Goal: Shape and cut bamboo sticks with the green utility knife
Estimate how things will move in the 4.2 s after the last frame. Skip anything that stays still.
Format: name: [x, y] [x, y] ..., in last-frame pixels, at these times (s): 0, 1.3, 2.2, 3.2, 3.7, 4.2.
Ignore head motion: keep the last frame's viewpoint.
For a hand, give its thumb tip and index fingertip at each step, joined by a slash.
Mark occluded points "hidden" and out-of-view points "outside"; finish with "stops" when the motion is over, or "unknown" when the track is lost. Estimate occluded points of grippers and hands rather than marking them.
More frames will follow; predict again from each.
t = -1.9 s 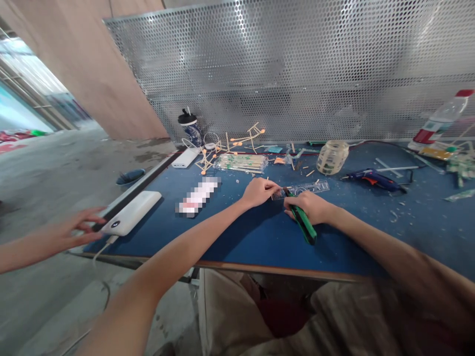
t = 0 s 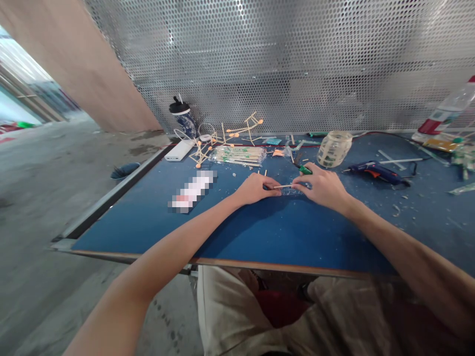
green utility knife: [304, 170] [342, 155] [316, 208] [308, 214] [308, 214] [304, 214]
left hand: [282, 195]/[283, 190] [284, 187]/[283, 192] [278, 186]/[277, 189] stops
right hand: [294, 185]/[294, 184] [327, 161]/[327, 138] [297, 201]/[287, 193] [291, 204]/[288, 204] [293, 204]/[286, 205] [283, 208]/[284, 205]

